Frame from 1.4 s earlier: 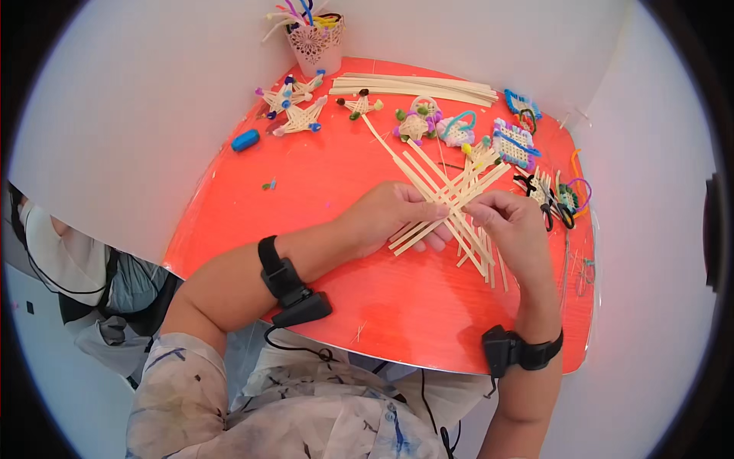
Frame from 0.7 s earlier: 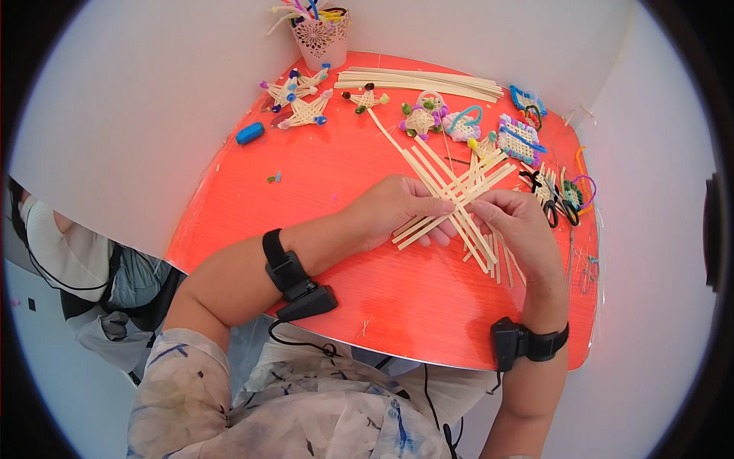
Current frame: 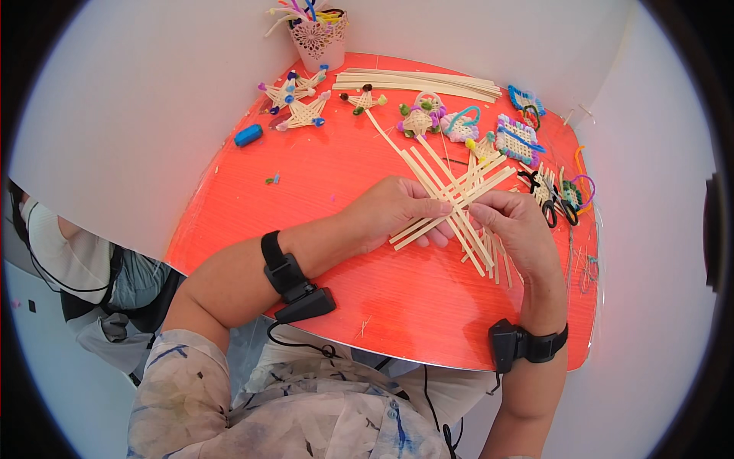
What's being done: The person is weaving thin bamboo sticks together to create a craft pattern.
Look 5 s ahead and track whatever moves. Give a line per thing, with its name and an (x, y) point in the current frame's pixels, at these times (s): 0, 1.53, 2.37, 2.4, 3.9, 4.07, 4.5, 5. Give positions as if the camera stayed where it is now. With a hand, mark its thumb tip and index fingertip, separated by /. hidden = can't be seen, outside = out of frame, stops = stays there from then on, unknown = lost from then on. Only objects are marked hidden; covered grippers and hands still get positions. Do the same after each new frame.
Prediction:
woven bamboo strip lattice: (454, 205) (455, 206) (453, 206) (451, 207) (424, 228) (425, 231) stops
right hand: (472, 208)/(464, 210) (469, 210)/(465, 215) (466, 211)/(464, 217) (466, 210)/(462, 217) (447, 241)/(448, 228) (443, 244)/(447, 236) (441, 247)/(447, 237) (442, 255)/(436, 249)

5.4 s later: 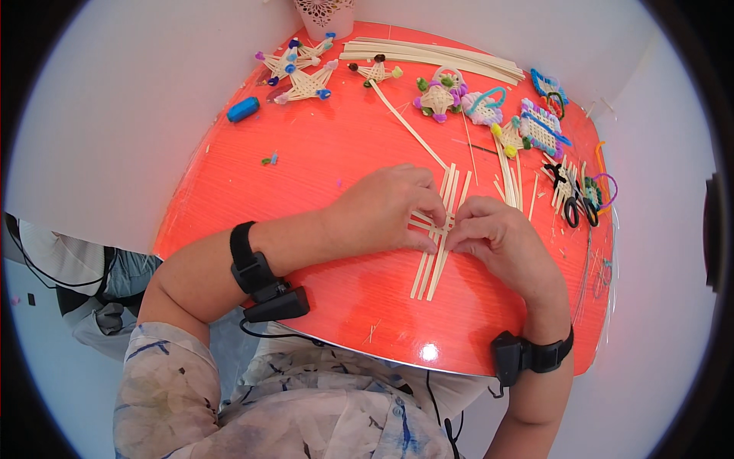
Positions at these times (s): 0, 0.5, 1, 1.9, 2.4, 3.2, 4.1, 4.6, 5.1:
left hand: (427, 250)/(433, 224) (434, 245)/(432, 224) (437, 238)/(436, 208) (435, 233)/(431, 210) stops
right hand: (457, 249)/(453, 243) (461, 243)/(462, 233) (465, 240)/(472, 223) (461, 239)/(475, 223) (465, 236)/(474, 223) (467, 235)/(476, 227) stops

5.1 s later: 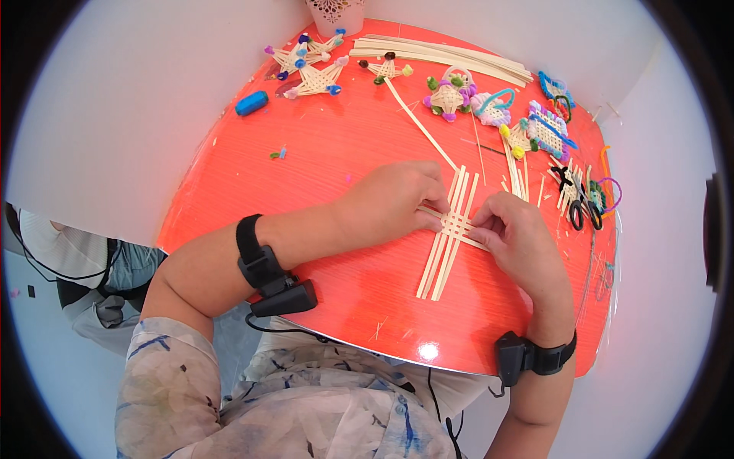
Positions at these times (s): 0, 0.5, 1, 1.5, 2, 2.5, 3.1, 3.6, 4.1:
woven bamboo strip lattice: (454, 225) (451, 225) (453, 226) (451, 227) (455, 226) (458, 206) (491, 203) stops
left hand: (439, 229)/(439, 211) (433, 228)/(438, 210) (439, 228)/(438, 210) (438, 229)/(438, 211) (440, 226)/(437, 210) (449, 203)/(438, 206) (484, 205)/(475, 217) (490, 176)/(486, 189) (489, 207)/(484, 211)
right hand: (473, 236)/(485, 228) (468, 240)/(484, 228) (468, 243)/(486, 230) (466, 241)/(486, 231) (475, 242)/(484, 225) (495, 223)/(497, 198) (503, 188)/(499, 190) stops

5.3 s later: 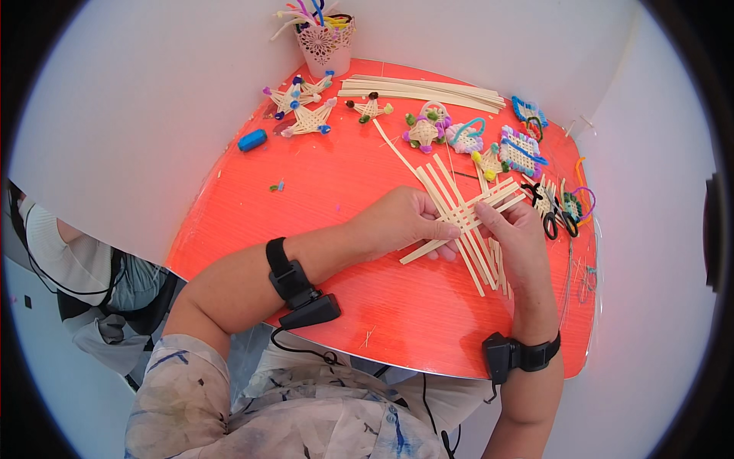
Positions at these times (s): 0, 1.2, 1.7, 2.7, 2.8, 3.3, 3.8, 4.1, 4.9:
woven bamboo strip lattice: (461, 218) (457, 221) (449, 225) (431, 231) stops
left hand: (456, 228)/(457, 231) (451, 234)/(454, 239) (440, 233)/(421, 236) (413, 240)/(414, 225) stops
right hand: (479, 204)/(473, 205) (476, 208)/(467, 219) (464, 218)/(465, 241) (448, 240)/(452, 233) stops

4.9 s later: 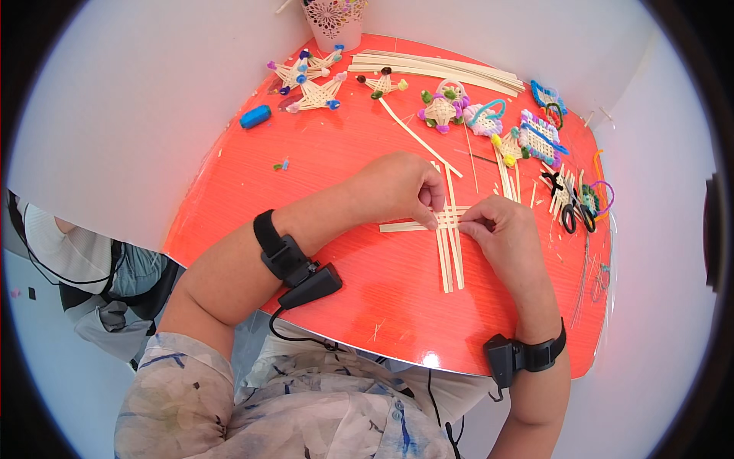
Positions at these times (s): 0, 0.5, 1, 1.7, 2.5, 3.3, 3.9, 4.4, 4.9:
woven bamboo strip lattice: (447, 217) (447, 217) (446, 217) (446, 217) (450, 220) (468, 201) (476, 210) (453, 173) (458, 175)
left hand: (432, 229)/(431, 211) (431, 229)/(431, 212) (430, 229)/(431, 211) (430, 228)/(431, 211) (436, 232)/(435, 214) (460, 209)/(439, 178) (474, 223)/(469, 219) (453, 168)/(459, 173) (460, 173)/(459, 179)
right hand: (465, 226)/(469, 220) (465, 226)/(469, 220) (466, 226)/(469, 221) (465, 227)/(470, 217) (487, 214)/(492, 199) (502, 198)/(524, 159) (503, 190)/(509, 180) (533, 199)/(546, 207) (516, 232)/(528, 239)

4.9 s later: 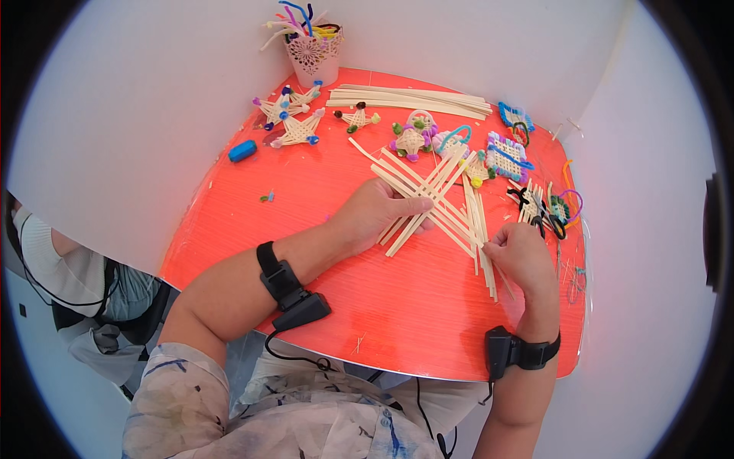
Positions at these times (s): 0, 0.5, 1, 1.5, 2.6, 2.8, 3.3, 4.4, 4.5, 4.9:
woven bamboo strip lattice: (427, 200) (428, 201) (430, 203) (430, 205) (431, 202) (431, 202) (435, 206) (439, 218) stops
single thin bamboo strip: (483, 229) (493, 224) (496, 220) (497, 206) (484, 185) (485, 185) (488, 186) (487, 180) (487, 180) (487, 187)
left hand: (428, 198)/(429, 203) (430, 201)/(429, 207) (430, 202)/(432, 208) (431, 206)/(433, 212) (431, 209)/(429, 207) (432, 208)/(430, 206) (436, 215)/(433, 216) (434, 215)/(442, 225) stops
right hand: (488, 247)/(500, 252) (501, 244)/(507, 244) (498, 233)/(504, 235) (504, 222)/(506, 231) (477, 214)/(479, 202) (477, 215)/(479, 202) (482, 213)/(482, 202) (484, 214)/(480, 208) stops

